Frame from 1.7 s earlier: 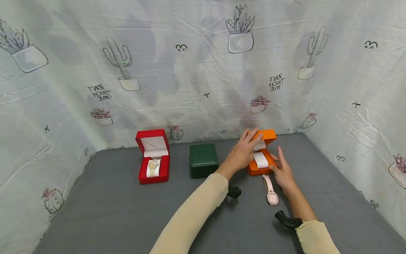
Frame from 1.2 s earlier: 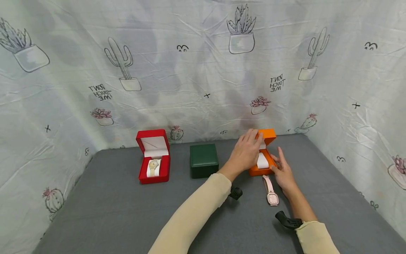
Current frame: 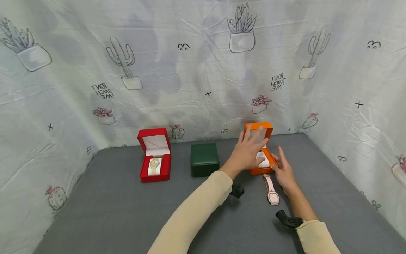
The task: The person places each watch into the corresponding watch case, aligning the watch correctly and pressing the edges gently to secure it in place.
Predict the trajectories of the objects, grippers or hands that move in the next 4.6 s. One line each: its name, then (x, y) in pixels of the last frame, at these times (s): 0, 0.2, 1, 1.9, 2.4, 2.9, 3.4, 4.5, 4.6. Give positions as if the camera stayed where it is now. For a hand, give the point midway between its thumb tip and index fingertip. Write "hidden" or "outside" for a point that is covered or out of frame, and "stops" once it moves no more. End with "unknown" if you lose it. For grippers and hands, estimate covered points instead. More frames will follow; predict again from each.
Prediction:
orange watch box: (263, 151) (262, 151) (261, 150) (260, 148) (258, 148) (254, 145) stops
white watch cushion: (263, 160) (263, 160) (263, 160) (263, 156) (257, 160) (255, 162) (253, 166) (254, 162) (253, 160)
pink watch: (273, 196) (273, 196) (273, 196) (273, 196) (273, 196) (273, 196) (273, 196) (268, 169) (267, 166)
left hand: (266, 150) (267, 155) (266, 163) (264, 157) (258, 163) (256, 166) (254, 170) (256, 166) (255, 165)
right hand: (276, 155) (276, 155) (276, 155) (276, 154) (275, 154) (279, 154) (273, 191) (268, 169) (267, 165)

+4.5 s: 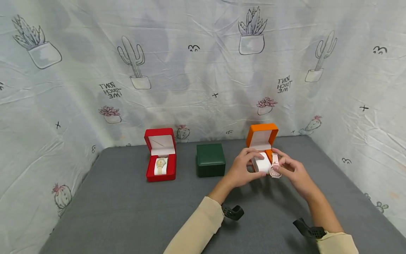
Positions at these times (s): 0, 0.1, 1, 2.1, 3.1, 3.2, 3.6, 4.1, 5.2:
white watch cushion: (262, 163) (261, 161) (258, 156) (260, 157) (262, 157) (262, 157) (261, 155) (261, 158) (254, 154)
pink watch: (275, 170) (274, 167) (271, 160) (273, 157) (270, 157) (269, 156) (268, 154) (267, 155) (259, 150)
left hand: (264, 167) (263, 166) (259, 160) (260, 162) (261, 163) (261, 163) (261, 162) (261, 164) (252, 154)
right hand: (275, 170) (274, 166) (271, 159) (273, 153) (268, 149) (267, 148) (267, 148) (264, 149) (262, 159)

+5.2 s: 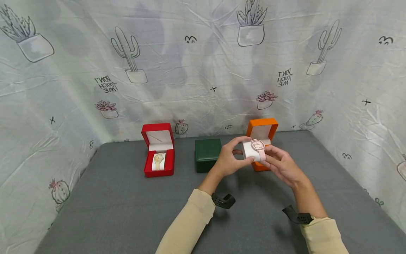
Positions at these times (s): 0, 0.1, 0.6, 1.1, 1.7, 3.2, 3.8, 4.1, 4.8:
white watch cushion: (253, 150) (253, 151) (254, 154) (256, 154) (259, 155) (258, 155) (260, 156) (260, 156) (257, 157)
pink watch: (258, 145) (257, 146) (258, 150) (260, 151) (264, 151) (260, 151) (262, 152) (262, 152) (259, 154)
left hand: (251, 149) (251, 149) (252, 153) (255, 154) (255, 158) (253, 157) (255, 159) (255, 160) (252, 162)
right hand: (261, 155) (259, 154) (258, 152) (257, 153) (260, 153) (260, 154) (262, 155) (263, 155) (273, 151)

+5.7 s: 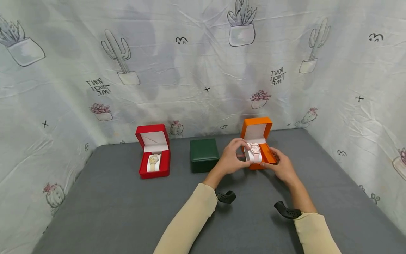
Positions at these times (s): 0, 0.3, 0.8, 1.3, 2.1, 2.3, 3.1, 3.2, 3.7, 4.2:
white watch cushion: (253, 153) (260, 153) stops
pink watch: (255, 150) (262, 149) (265, 151) (266, 150) (263, 150) stops
left hand: (249, 157) (256, 156) (259, 158) (261, 157) (258, 158) (258, 157) (261, 158) (261, 158) (262, 158) (264, 145)

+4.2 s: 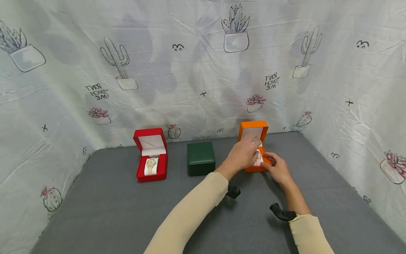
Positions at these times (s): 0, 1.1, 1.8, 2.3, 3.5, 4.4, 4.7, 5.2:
orange watch box: (255, 147) (256, 147) (257, 149) (258, 152) (257, 155) stops
left hand: (259, 148) (252, 140) (252, 139) (256, 141) (255, 162) (257, 164) (256, 166) (233, 158)
right hand: (262, 158) (262, 158) (262, 159) (262, 159) (266, 152) (265, 152) (270, 147) (248, 154)

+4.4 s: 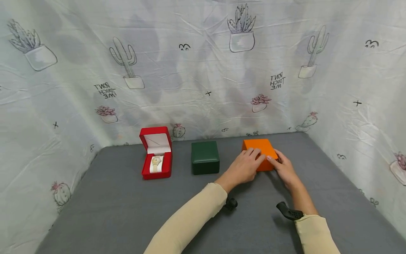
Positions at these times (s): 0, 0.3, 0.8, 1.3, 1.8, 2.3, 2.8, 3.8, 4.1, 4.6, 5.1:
left hand: (261, 163) (260, 165) (238, 157) (203, 150) (171, 146) (156, 139) (155, 139) (152, 150) (152, 160) (153, 169) (160, 166)
right hand: (270, 152) (275, 147) (252, 153) (219, 152) (184, 156) (162, 170) (161, 173) (163, 171) (165, 167) stops

